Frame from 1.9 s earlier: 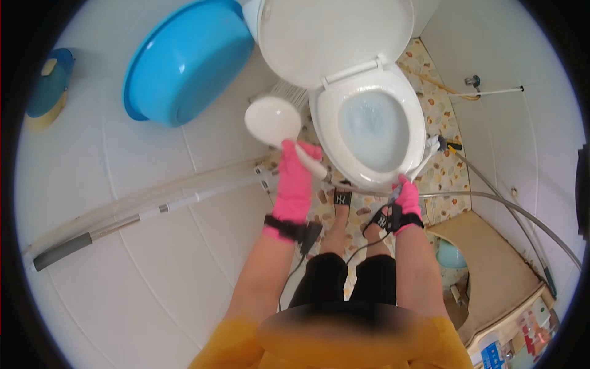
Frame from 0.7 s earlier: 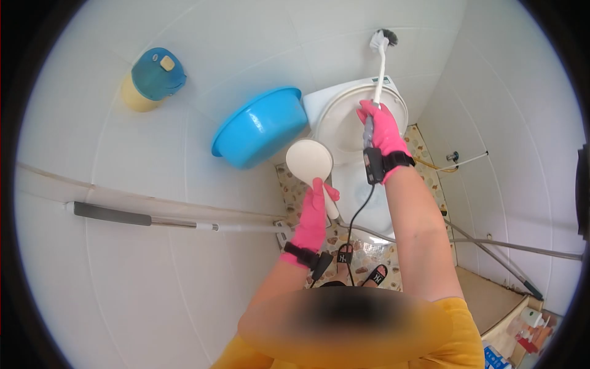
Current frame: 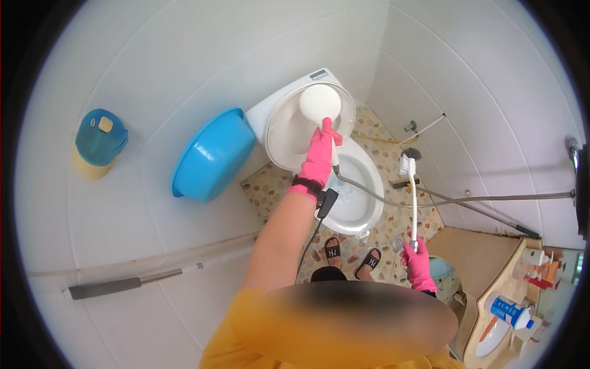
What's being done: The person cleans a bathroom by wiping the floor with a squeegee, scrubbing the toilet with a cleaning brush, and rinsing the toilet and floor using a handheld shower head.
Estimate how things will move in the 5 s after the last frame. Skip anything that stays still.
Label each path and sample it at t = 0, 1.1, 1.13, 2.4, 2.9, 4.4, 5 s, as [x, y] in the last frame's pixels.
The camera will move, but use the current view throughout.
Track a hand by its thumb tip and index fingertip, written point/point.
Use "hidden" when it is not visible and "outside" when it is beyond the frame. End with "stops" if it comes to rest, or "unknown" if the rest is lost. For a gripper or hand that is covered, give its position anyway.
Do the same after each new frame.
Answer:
white handheld shower head: [322, 110] [285, 180] [282, 181] [278, 220] [264, 214] [287, 234] [338, 245]
white toilet brush: [414, 198] [391, 212] [390, 213] [345, 191] [316, 189] [341, 208] [422, 235]
left hand: [327, 119]/[335, 132] [293, 191]/[296, 198] [289, 192]/[295, 200] [276, 220]/[293, 227] [261, 217]/[278, 225] [288, 236]/[302, 246] [338, 245]/[352, 254]
right hand: [405, 242]/[409, 232] [390, 253]/[393, 242] [390, 254]/[392, 243] [348, 208]/[339, 206] [318, 201]/[310, 200] [357, 227]/[359, 222] [430, 263]/[428, 257]

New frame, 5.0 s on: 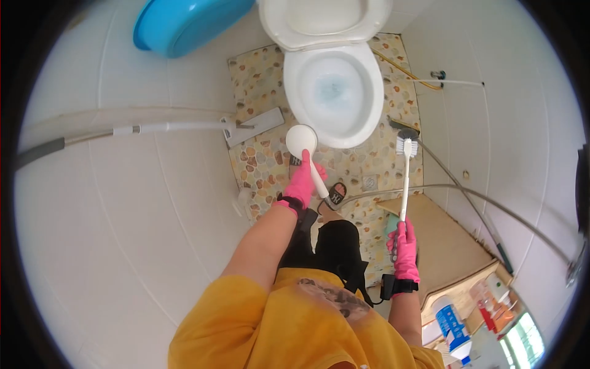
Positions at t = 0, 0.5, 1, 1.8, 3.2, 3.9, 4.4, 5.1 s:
white handheld shower head: [303, 148] [357, 133] [309, 63] [350, 77] [415, 164] [417, 194] [423, 206] [435, 192]
white toilet brush: [407, 184] [418, 203] [409, 190] [403, 192] [433, 225] [425, 198] [438, 200] [438, 200]
left hand: [303, 147]/[316, 166] [358, 134]/[363, 156] [313, 62]/[330, 84] [347, 81]/[360, 106] [414, 169]/[398, 170] [417, 195]/[404, 185] [419, 207]/[409, 196] [434, 193]/[420, 190]
right hand: [402, 221]/[401, 214] [411, 244]/[411, 234] [403, 234]/[404, 225] [395, 228]/[396, 222] [412, 265]/[424, 252] [426, 211]/[426, 205] [452, 213]/[457, 216] [443, 203]/[434, 191]

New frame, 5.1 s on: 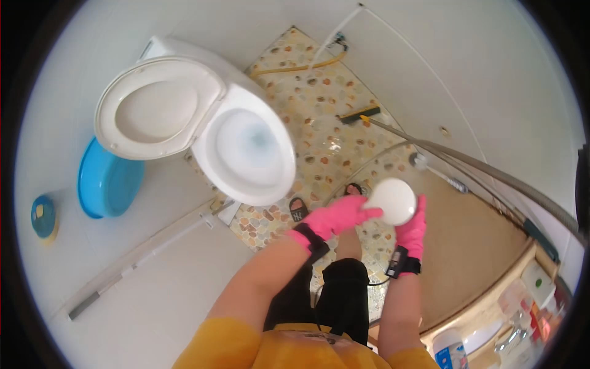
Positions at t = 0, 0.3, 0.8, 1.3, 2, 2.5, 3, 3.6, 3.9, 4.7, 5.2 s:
white handheld shower head: [388, 202] [384, 198] [278, 163] [173, 168] [204, 149] [196, 148] [205, 137] [204, 138] [203, 139] [182, 95] [216, 28]
long-handled green and yellow floor squeegee brush: [461, 168] [461, 168] [461, 168] [461, 168] [460, 168] [447, 160] [492, 212] [487, 251] [467, 328] [314, 19] outside
left hand: [379, 209]/[368, 209] [375, 205]/[367, 214] [286, 173]/[307, 190] [173, 177]/[213, 182] [208, 154]/[240, 160] [202, 153]/[232, 159] [205, 153]/[226, 158] [198, 164]/[220, 150] [201, 158]/[219, 149] [176, 105]/[210, 100] [214, 23]/[240, 25]
right hand: [423, 195]/[405, 186] [417, 182]/[400, 169] [313, 222]/[322, 201] [263, 238]/[272, 212] [475, 189]/[479, 171] [484, 178]/[476, 168] [544, 274]/[544, 241] [515, 347]/[530, 324] unknown

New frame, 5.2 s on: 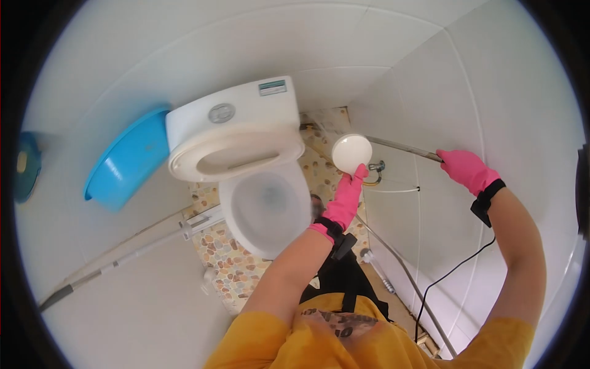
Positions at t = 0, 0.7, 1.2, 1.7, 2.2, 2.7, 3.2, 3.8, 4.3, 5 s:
white handheld shower head: [352, 157] [342, 147] [336, 144] [333, 148] [327, 153] [332, 164] [333, 180] [325, 176] [325, 162] [325, 161]
long-handled green and yellow floor squeegee brush: [396, 146] [368, 109] [359, 108] [354, 108] [354, 110] [368, 116] [357, 128] [352, 146] [365, 176] [359, 163]
left hand: [362, 165]/[365, 169] [352, 149]/[356, 154] [345, 147]/[353, 152] [344, 151]/[346, 153] [335, 153]/[342, 155] [341, 171]/[348, 175] [341, 184]/[343, 183] [332, 180]/[335, 182] [332, 164]/[340, 174] [333, 161]/[339, 172]
right hand: [445, 161]/[444, 156] [427, 107]/[419, 94] [407, 101]/[401, 96] [405, 101]/[397, 94] [411, 105]/[402, 96] [430, 121]/[419, 109] [405, 136]/[395, 130] [361, 153]/[355, 152] [373, 185]/[372, 180] [370, 178]/[365, 173]

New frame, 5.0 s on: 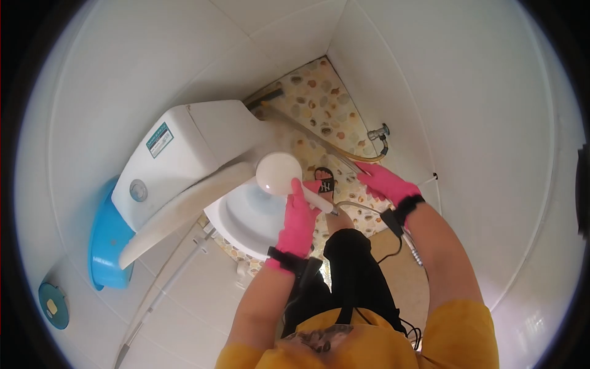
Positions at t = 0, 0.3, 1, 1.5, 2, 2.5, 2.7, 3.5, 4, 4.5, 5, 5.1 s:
white handheld shower head: [286, 179] [298, 139] [296, 255] [313, 286] [377, 314] [370, 329] [351, 338] [301, 310] [221, 307] [182, 313] [212, 327] [214, 329]
long-handled green and yellow floor squeegee brush: [341, 157] [378, 176] [347, 289] [356, 349] [356, 354] [350, 363] [347, 363] [354, 362] [344, 358] [332, 357] [324, 362] [323, 358]
left hand: [294, 179]/[312, 183] [306, 147]/[322, 155] [302, 268]/[310, 263] [314, 294]/[309, 287] [377, 321]/[361, 311] [371, 335]/[354, 324] [352, 344]/[337, 335] [304, 316]/[307, 305] [221, 312]/[234, 304] [179, 318]/[194, 310] [211, 333]/[220, 319] [211, 334]/[222, 321]
right hand: [361, 175]/[356, 163] [392, 212]/[394, 196] [348, 327]/[357, 305] outside outside outside outside outside outside outside outside outside

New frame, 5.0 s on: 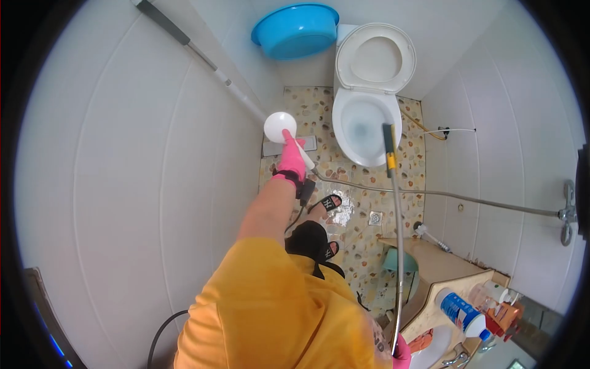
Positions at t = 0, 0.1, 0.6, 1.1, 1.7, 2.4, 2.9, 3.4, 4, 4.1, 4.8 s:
white handheld shower head: [284, 133] [277, 140] [267, 115] [265, 107] [235, 158] [251, 180] [229, 125] [230, 98] [234, 104] [235, 105] [232, 142]
long-handled green and yellow floor squeegee brush: [399, 235] [387, 245] [366, 270] [368, 244] [360, 209] [375, 220] [361, 209] [331, 181] [327, 163] [328, 164] [328, 156]
flat mop with gray grip: [222, 77] [222, 77] [222, 77] [222, 77] [222, 77] [222, 77] [222, 77] [222, 77] [223, 74] [222, 75] [217, 119]
left hand: [285, 128]/[299, 136] [275, 135]/[293, 143] [264, 111]/[284, 121] [262, 100]/[281, 116] [227, 154]/[253, 155] [243, 178]/[270, 180] [229, 121]/[245, 128] [234, 96]/[231, 101] [244, 94]/[245, 96] [245, 94]/[245, 95] [244, 131]/[243, 129]
right hand: [388, 347]/[395, 335] [380, 357]/[388, 344] [380, 346]/[383, 336] [384, 302]/[391, 293] [394, 254]/[398, 241] [410, 256]/[411, 246] [392, 244]/[394, 234] [359, 220]/[364, 213] [348, 198]/[353, 193] [349, 201]/[354, 195] [353, 190]/[355, 185]

